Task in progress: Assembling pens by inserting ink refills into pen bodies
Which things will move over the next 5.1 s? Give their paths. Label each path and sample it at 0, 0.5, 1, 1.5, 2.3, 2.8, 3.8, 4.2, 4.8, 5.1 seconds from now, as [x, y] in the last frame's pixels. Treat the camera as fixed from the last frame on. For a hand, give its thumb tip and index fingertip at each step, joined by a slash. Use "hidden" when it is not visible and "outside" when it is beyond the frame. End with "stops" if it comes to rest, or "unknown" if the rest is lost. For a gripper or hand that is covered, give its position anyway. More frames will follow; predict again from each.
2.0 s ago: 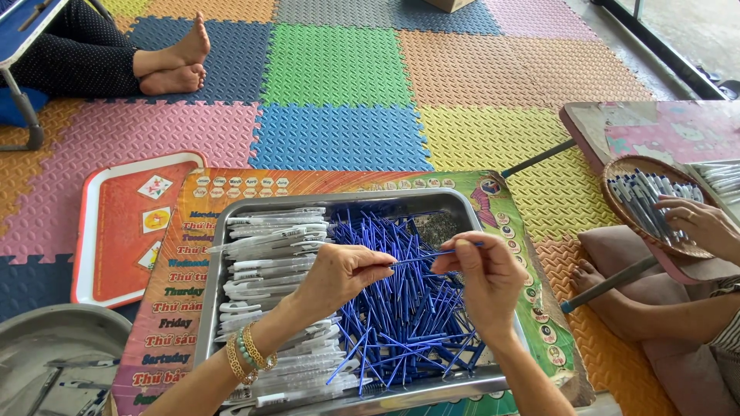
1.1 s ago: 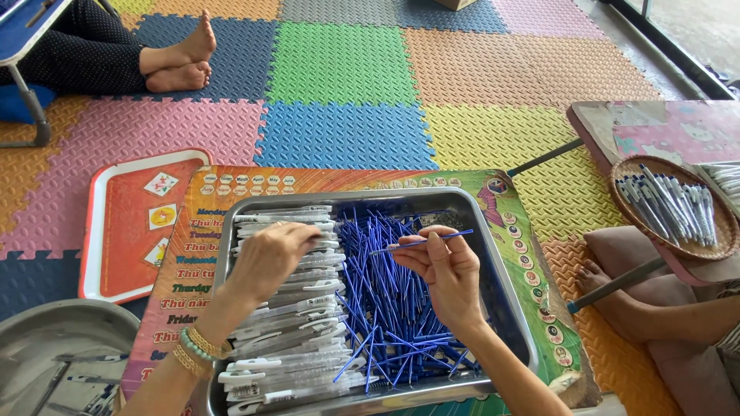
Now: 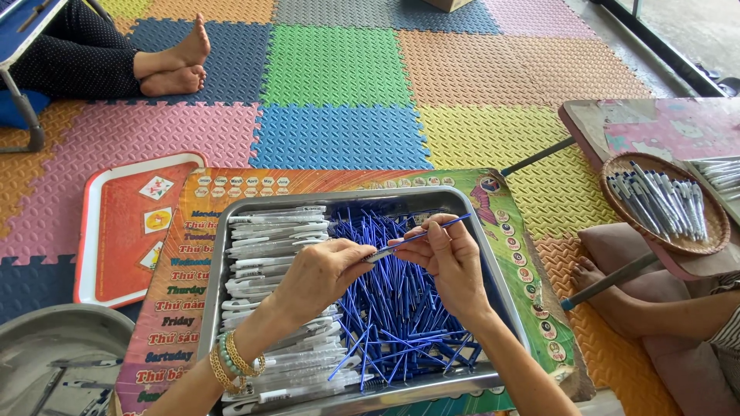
blue ink refill: [429, 231] [445, 233] [441, 235] hidden hidden hidden hidden hidden hidden hidden
clear and white pen barrel: [376, 255] [375, 254] [372, 254] [373, 252] [365, 245] [378, 261] [377, 264] [379, 262] [357, 252] [68, 279]
dark blue pen plunger: hidden hidden hidden hidden [415, 251] [432, 233] [406, 252] [411, 248] hidden hidden
left hand: [372, 263]/[376, 252] [370, 263]/[371, 252] [366, 262]/[370, 251] [369, 260]/[376, 248] [359, 254]/[374, 236] [378, 275]/[387, 250] [374, 278]/[381, 257] [375, 276]/[385, 255] [344, 265]/[356, 246] [85, 294]/[79, 275]
right hand: [436, 227]/[425, 227] [452, 227]/[441, 228] [452, 229]/[441, 228] [400, 259]/[396, 238] [411, 267]/[408, 252] [433, 234]/[423, 230] [416, 246]/[412, 239] [407, 249]/[405, 238] [408, 257]/[406, 224] [410, 262]/[412, 263]

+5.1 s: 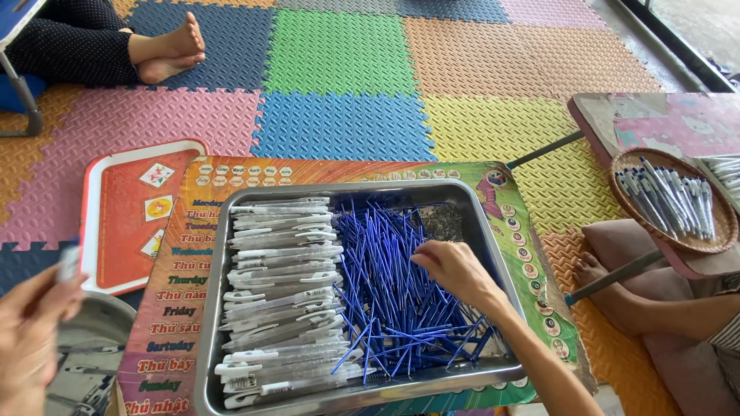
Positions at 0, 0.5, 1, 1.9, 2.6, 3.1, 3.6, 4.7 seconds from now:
blue ink refill: hidden hidden hidden [455, 235] [432, 246] [437, 243] [436, 258] [444, 241]
clear and white pen barrel: hidden hidden hidden hidden hidden hidden [308, 231] [377, 256]
left hand: [86, 282]/[80, 263] [59, 336]/[28, 325] [220, 259]/[217, 234] [388, 268]/[391, 257] [372, 260]/[375, 249] [303, 266]/[305, 255] [306, 225]/[295, 201] [379, 272]/[369, 236]
right hand: [414, 256]/[416, 257] [417, 254]/[417, 253] [441, 236]/[447, 245] [441, 238]/[440, 230] [413, 251]/[410, 245] [415, 249]/[412, 244] [409, 264]/[405, 255] [410, 245]/[411, 242]

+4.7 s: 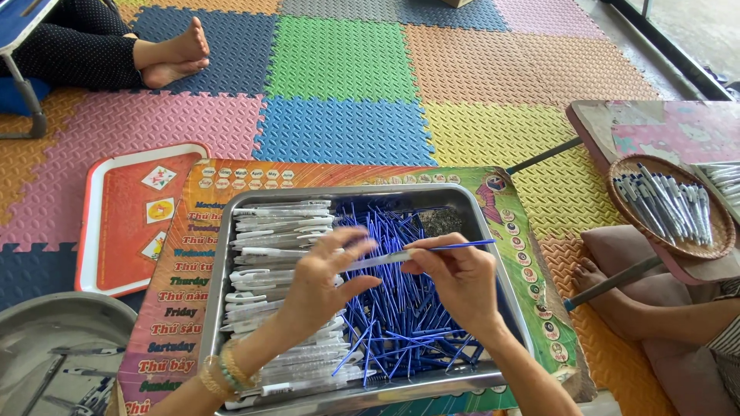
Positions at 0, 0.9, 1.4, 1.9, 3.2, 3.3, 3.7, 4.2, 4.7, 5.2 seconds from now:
dark blue pen plunger: hidden [436, 242] [417, 252] [417, 245] [415, 245] [415, 246] [413, 241] [415, 238] [408, 238] [406, 234]
left hand: [379, 277]/[370, 241] [372, 267]/[386, 242] [374, 278]/[389, 255] [372, 280]/[389, 257] [375, 282]/[385, 258] [376, 281]/[385, 257] [373, 277]/[381, 253] [369, 276]/[377, 253] stops
right hand: [410, 251]/[411, 248] [433, 249]/[432, 240] [438, 241]/[433, 238] [425, 243]/[419, 227] [411, 252]/[420, 235] [411, 250]/[418, 235] [411, 243]/[414, 230] [417, 239]/[420, 226] [407, 239]/[411, 229] [408, 239]/[413, 223]

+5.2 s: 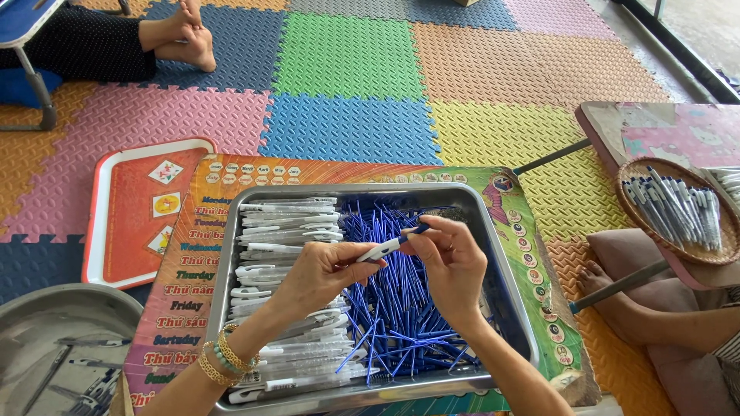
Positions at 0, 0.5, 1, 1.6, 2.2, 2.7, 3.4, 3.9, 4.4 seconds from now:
clear and white pen barrel: [378, 251] [378, 248] [380, 255] [365, 257] [368, 261] [370, 260] [368, 265] [365, 261] [370, 255]
dark blue pen plunger: [414, 232] [400, 237] [405, 245] [429, 233] [450, 221] [419, 241] [408, 247] [404, 246] hidden
right hand: [415, 237]/[421, 221] [404, 248]/[401, 231] [411, 240]/[408, 233] [465, 216]/[458, 218] [480, 209]/[472, 210] [432, 230]/[422, 226] [404, 252]/[404, 236] [411, 256]/[413, 230] [399, 264]/[394, 237]

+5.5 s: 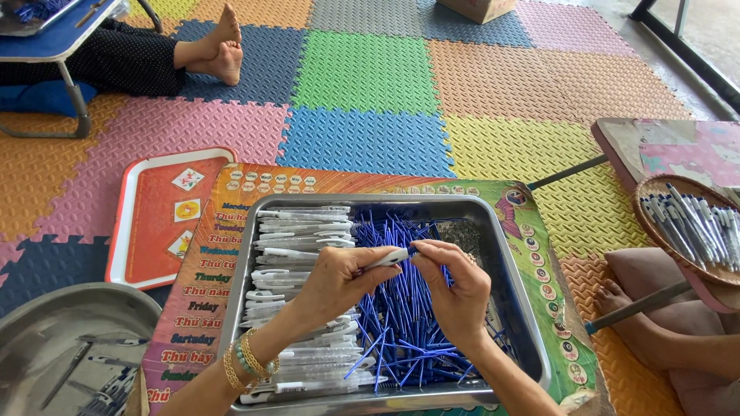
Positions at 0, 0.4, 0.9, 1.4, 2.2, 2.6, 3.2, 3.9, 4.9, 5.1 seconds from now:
clear and white pen barrel: [387, 259] [286, 237] [84, 366] hidden hidden hidden hidden hidden hidden hidden
blue ink refill: hidden hidden hidden [458, 227] [481, 225] [466, 229] [461, 235] [441, 251] [448, 258] [448, 260]
left hand: [394, 273]/[400, 252] [285, 254]/[293, 230] [97, 331]/[85, 324] [154, 267]/[148, 250] [344, 257]/[351, 250] [363, 264]/[371, 258] [407, 268]/[409, 246] [409, 272]/[413, 259] [323, 212]/[314, 203] [327, 217]/[320, 209]
right hand: [417, 255]/[417, 248] [388, 267]/[383, 256] [397, 276]/[398, 284] [458, 246]/[469, 248] [468, 241]/[471, 242] [461, 249]/[466, 246] [435, 255]/[434, 252] [423, 258]/[420, 251] [417, 259]/[412, 249] [417, 261]/[413, 250]

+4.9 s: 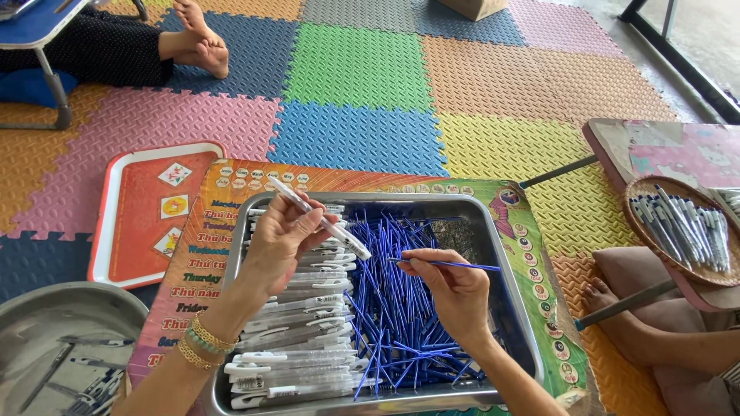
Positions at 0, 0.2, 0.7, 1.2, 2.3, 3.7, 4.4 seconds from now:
clear and white pen barrel: [320, 218] [331, 227] [364, 238] [370, 245] [370, 252] [378, 258] [385, 268]
left hand: [319, 215]/[309, 205] [322, 220]/[315, 211] [353, 248]/[357, 260] [370, 259]/[372, 241] [371, 268]/[381, 244] [371, 275]/[381, 256] [377, 284]/[386, 263]
right hand: [415, 264]/[410, 254] [416, 266]/[412, 255] [409, 249]/[410, 244] [392, 293]/[394, 283] [389, 316]/[393, 310] [452, 244]/[444, 235] [435, 256]/[430, 246]

